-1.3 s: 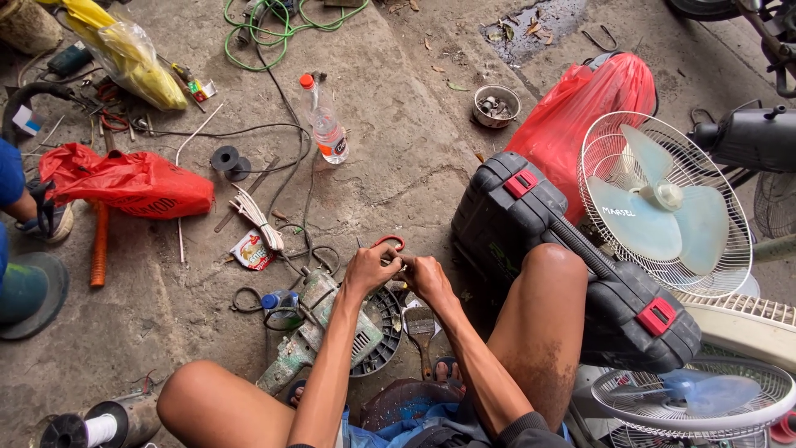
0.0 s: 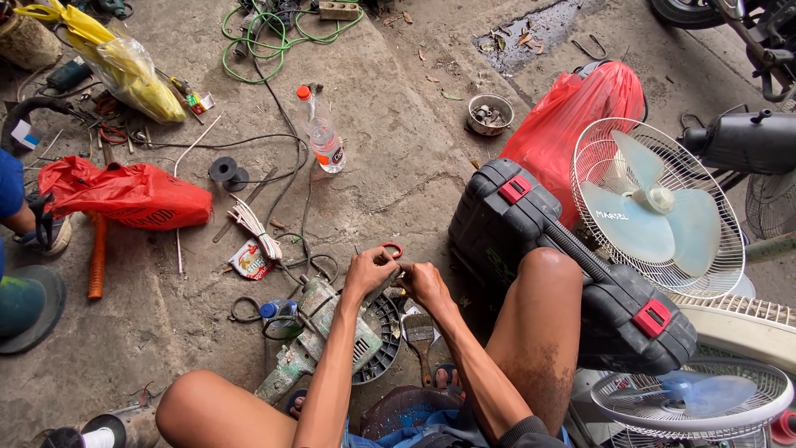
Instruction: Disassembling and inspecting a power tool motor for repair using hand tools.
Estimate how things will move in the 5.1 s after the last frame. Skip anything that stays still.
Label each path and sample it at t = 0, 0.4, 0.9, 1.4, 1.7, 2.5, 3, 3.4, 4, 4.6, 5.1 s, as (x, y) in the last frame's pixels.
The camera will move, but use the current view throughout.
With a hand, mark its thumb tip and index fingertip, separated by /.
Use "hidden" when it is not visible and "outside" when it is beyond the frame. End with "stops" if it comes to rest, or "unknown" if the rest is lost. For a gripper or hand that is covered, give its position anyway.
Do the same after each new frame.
yellow utility knife: (402, 274) (402, 275) (403, 275) (404, 275) (404, 275) (406, 274) hidden hidden hidden (425, 292) (444, 239)
left hand: (394, 266)/(393, 264) (397, 266)/(392, 266) (398, 268)/(394, 267) (398, 269)/(394, 269) (399, 268)/(393, 270) (403, 267)/(399, 265) (405, 266)/(396, 267) (404, 266)/(398, 265) (399, 261)/(401, 262) (408, 260)/(392, 285) (397, 275)/(388, 275)
right hand: (396, 283)/(396, 279) (395, 283)/(396, 279) (398, 284)/(398, 278) (397, 280)/(399, 279) (398, 281)/(400, 280) (399, 280)/(401, 281) (400, 281)/(404, 283) (398, 281)/(402, 281) (399, 280)/(403, 279) (422, 276)/(423, 272) (459, 239)/(438, 236)

